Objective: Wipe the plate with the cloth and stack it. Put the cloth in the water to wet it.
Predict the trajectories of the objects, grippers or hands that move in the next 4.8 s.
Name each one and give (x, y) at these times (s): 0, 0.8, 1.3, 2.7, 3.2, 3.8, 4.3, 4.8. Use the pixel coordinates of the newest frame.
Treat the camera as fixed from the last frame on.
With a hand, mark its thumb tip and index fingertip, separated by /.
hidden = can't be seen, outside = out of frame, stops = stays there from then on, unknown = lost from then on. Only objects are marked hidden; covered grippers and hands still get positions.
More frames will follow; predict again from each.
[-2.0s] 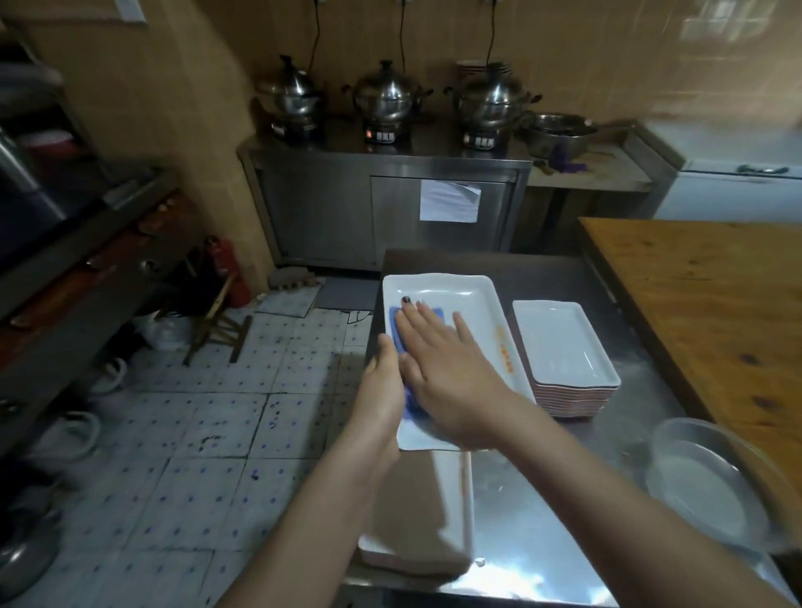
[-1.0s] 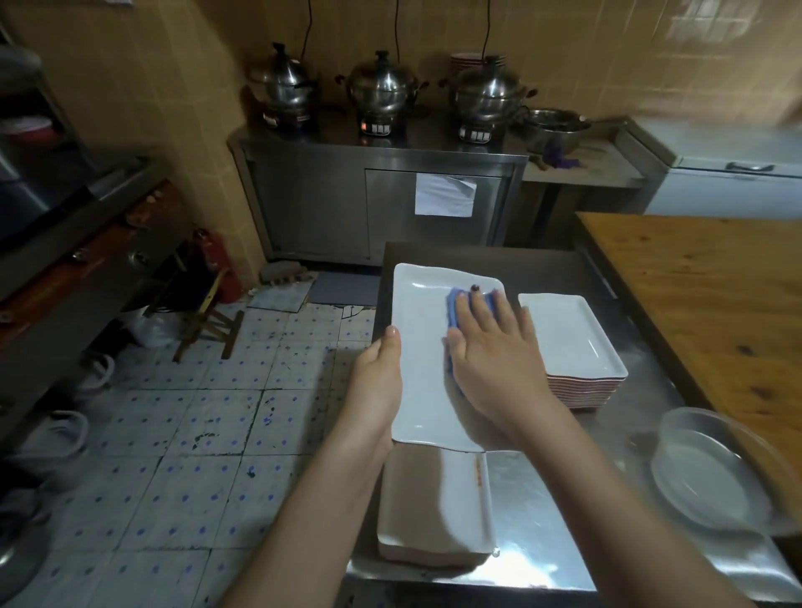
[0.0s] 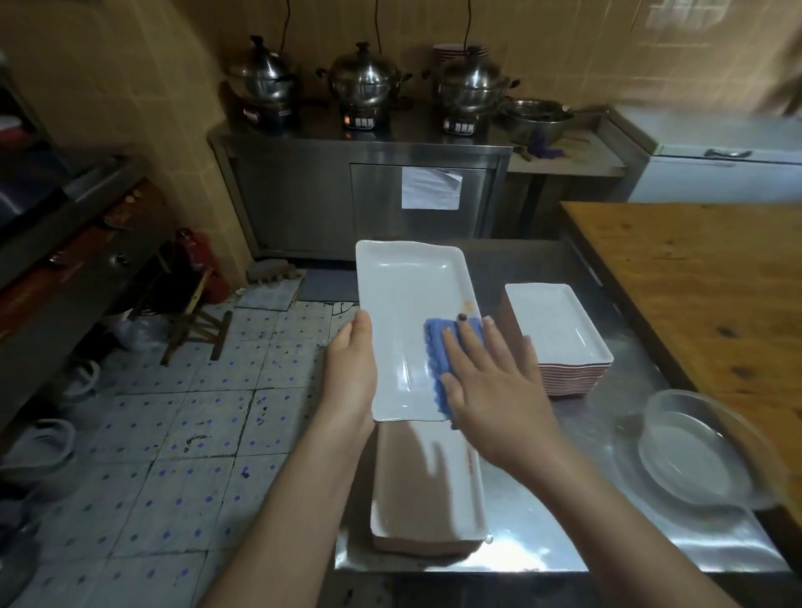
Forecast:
blue cloth: (449, 357) (460, 307) (447, 350) (498, 437) (485, 448) (475, 448) (536, 418) (695, 403)
white rectangular plate: (420, 330) (437, 335) (434, 351) (438, 454) (431, 465) (425, 457) stops
left hand: (364, 307)/(390, 312) (380, 307)/(411, 322) (384, 324)/(413, 335) (385, 429)/(400, 439) (376, 439)/(379, 472) (382, 438)/(364, 463) (455, 368)/(445, 377) (604, 325)/(605, 329)
right hand: (446, 364)/(445, 314) (449, 318)/(459, 274) (440, 363)/(447, 317) (490, 401)/(483, 398) (470, 418)/(469, 417) (451, 418)/(459, 416) (531, 390)/(527, 375) (687, 373)/(684, 360)

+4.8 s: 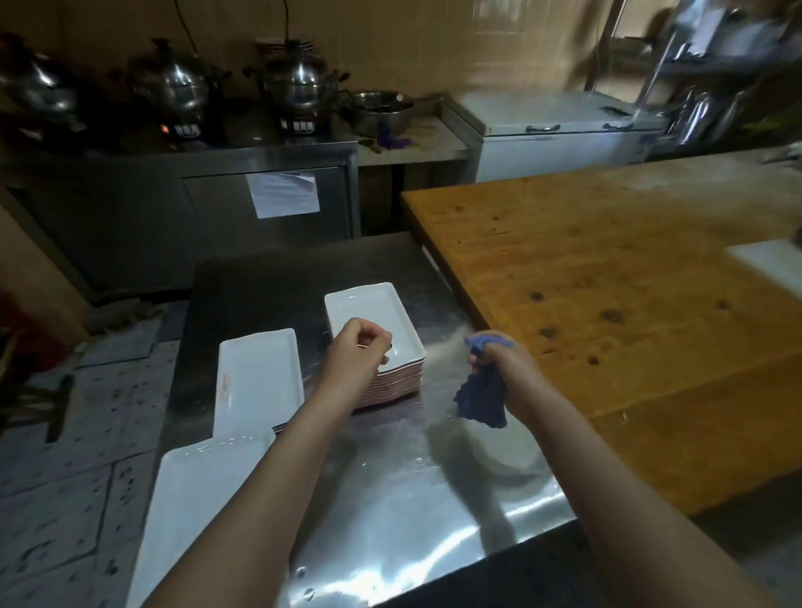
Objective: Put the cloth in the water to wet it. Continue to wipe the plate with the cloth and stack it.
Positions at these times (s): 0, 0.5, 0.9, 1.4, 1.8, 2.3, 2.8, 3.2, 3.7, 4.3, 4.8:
blue cloth: (484, 386) (518, 414) (516, 418) (514, 394) (523, 374) (523, 379) (524, 388) (526, 388) (516, 367) (333, 358) (279, 365)
left hand: (385, 331)/(385, 335) (446, 338)/(446, 333) (444, 348)/(444, 342) (441, 356)/(445, 352) (449, 343)/(454, 337) (452, 347)/(457, 338) (452, 351)/(457, 344) (451, 357)/(456, 349) (434, 362)/(441, 352) (244, 367)/(241, 362) (242, 383)/(225, 387)
right hand: (476, 358)/(468, 347) (505, 340)/(517, 371) (508, 341)/(517, 359) (506, 357)/(507, 352) (534, 339)/(509, 342) (519, 349)/(512, 366) (522, 351)/(526, 375) (528, 351)/(522, 370) (508, 347)/(496, 348) (329, 345)/(325, 345) (274, 345)/(275, 352)

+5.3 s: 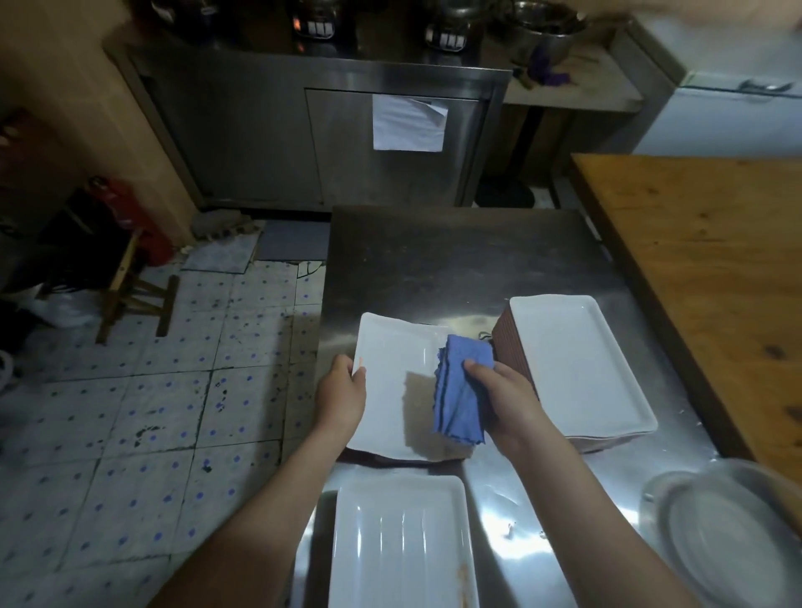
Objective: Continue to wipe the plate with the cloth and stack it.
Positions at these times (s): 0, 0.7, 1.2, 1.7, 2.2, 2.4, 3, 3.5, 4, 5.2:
blue cloth: (462, 389) (572, 417) outside outside outside (708, 575) (409, 562) (393, 576) outside (432, 472)
white rectangular plate: (407, 387) (450, 360) (728, 411) outside (713, 452) (656, 473) (463, 526) (456, 549) (460, 553) (434, 555)
left hand: (357, 364)/(355, 378) (400, 337)/(395, 352) (709, 387)/(690, 394) outside (719, 453)/(717, 454) (632, 483)/(660, 500) (351, 532)/(424, 527) (331, 546)/(389, 548) (328, 556)/(392, 536) (334, 558)/(384, 572)
right hand: (461, 364)/(456, 370) (577, 380)/(570, 389) outside outside outside (701, 541)/(710, 505) (392, 554)/(375, 445) (383, 559)/(382, 443) (340, 529)/(315, 427) (434, 448)/(458, 368)

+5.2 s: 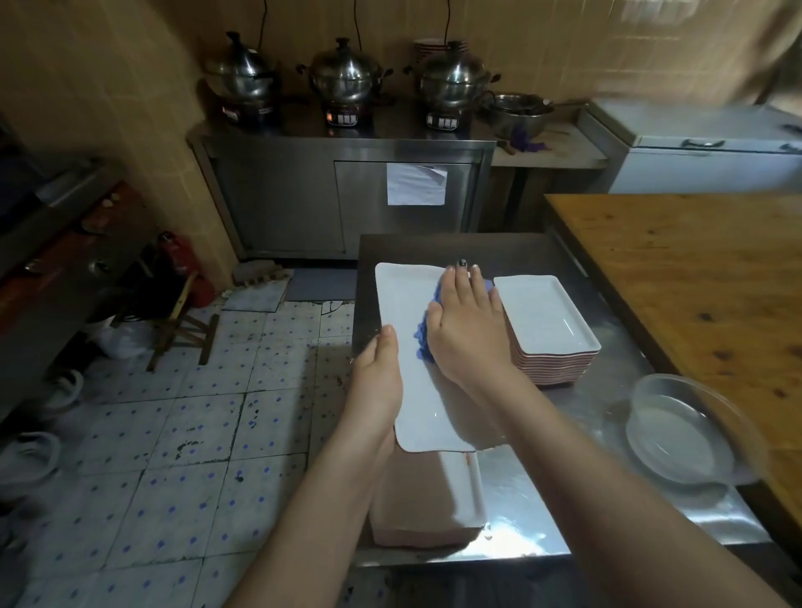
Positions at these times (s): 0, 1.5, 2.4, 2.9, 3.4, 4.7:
blue cloth: (436, 320) (401, 383) (397, 396) (416, 405) (468, 389) (495, 430)
white rectangular plate: (439, 357) (432, 370) (404, 390) (409, 398) (452, 397) (502, 431)
left hand: (388, 324)/(412, 331) (367, 333)/(396, 345) (340, 346)/(370, 370) (345, 355)/(376, 374) (390, 358)/(421, 375) (429, 393)/(461, 408)
right hand: (436, 296)/(448, 263) (390, 360)/(381, 310) (382, 418)/(381, 360) (404, 429)/(396, 366) (465, 399)/(455, 344) (487, 413)/(504, 389)

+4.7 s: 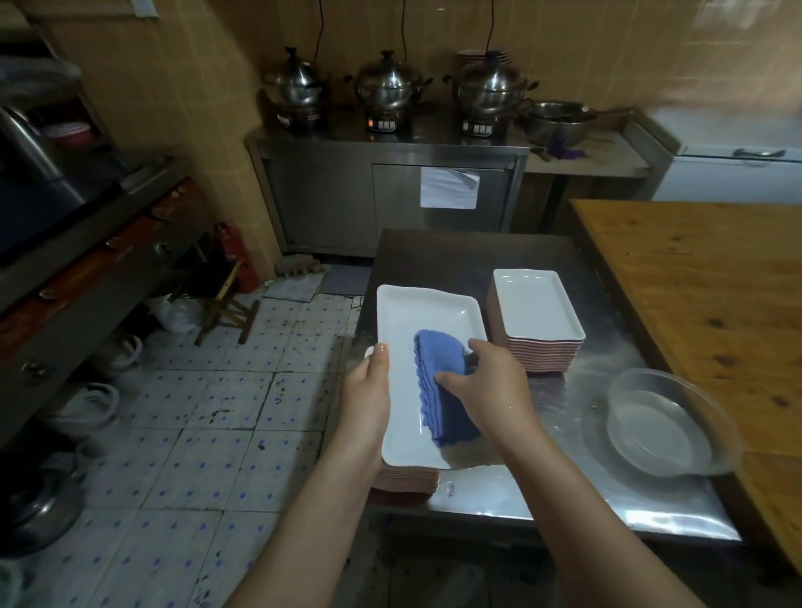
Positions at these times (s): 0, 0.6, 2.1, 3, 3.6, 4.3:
blue cloth: (444, 385) (443, 407) (435, 387) (455, 335) (472, 306) (420, 294)
white rectangular plate: (434, 374) (396, 411) (393, 426) (409, 440) stops
white rectangular plate: hidden (423, 321) (423, 321) (419, 320) (409, 287) (407, 269)
left hand: (379, 339)/(405, 354) (350, 382)/(364, 394) (367, 364)/(349, 367) (397, 325)/(391, 328) (381, 287)/(379, 291) (390, 261)/(405, 272)
right hand: (435, 367)/(458, 352) (433, 392)/(442, 391) (425, 369)/(434, 364) (453, 323)/(455, 327) (474, 286)/(474, 291) (424, 276)/(436, 241)

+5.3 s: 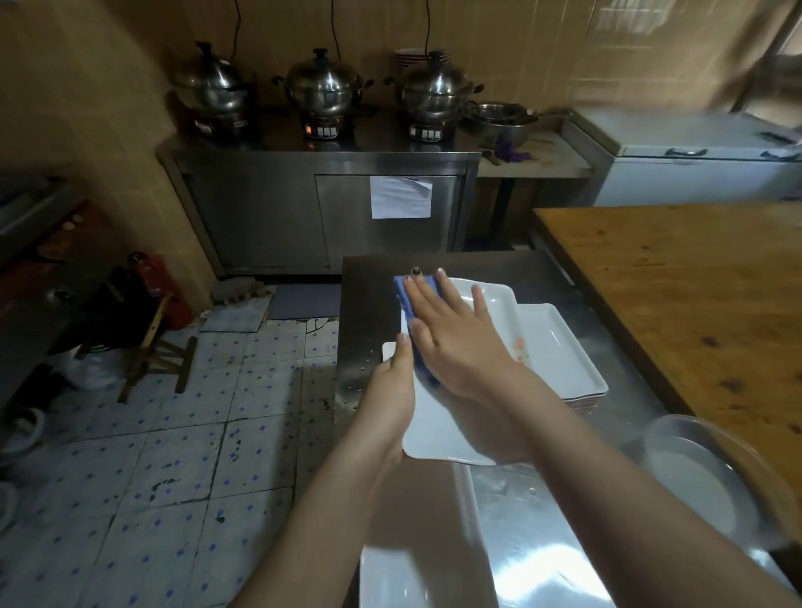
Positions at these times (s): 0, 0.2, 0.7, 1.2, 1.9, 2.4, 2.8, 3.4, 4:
blue cloth: (416, 318) (445, 311) (426, 362) (426, 335) (457, 321) (425, 342) (435, 403) (501, 433) (496, 490)
white rectangular plate: (466, 371) (473, 373) (440, 369) (434, 370) (439, 377) (446, 411) (478, 437) outside outside
left hand: (400, 329)/(432, 348) (406, 339)/(433, 366) (378, 330)/(410, 356) (378, 338)/(409, 356) (378, 337)/(406, 366) (380, 358)/(406, 388) (394, 378)/(423, 396) (460, 479)/(497, 496) (431, 479)/(482, 505)
right hand: (413, 315)/(406, 272) (447, 300)/(442, 263) (421, 366)/(416, 320) (419, 331)/(428, 289) (450, 318)/(461, 278) (423, 346)/(425, 303) (429, 432)/(430, 367) (506, 457)/(496, 386) (514, 474)/(500, 435)

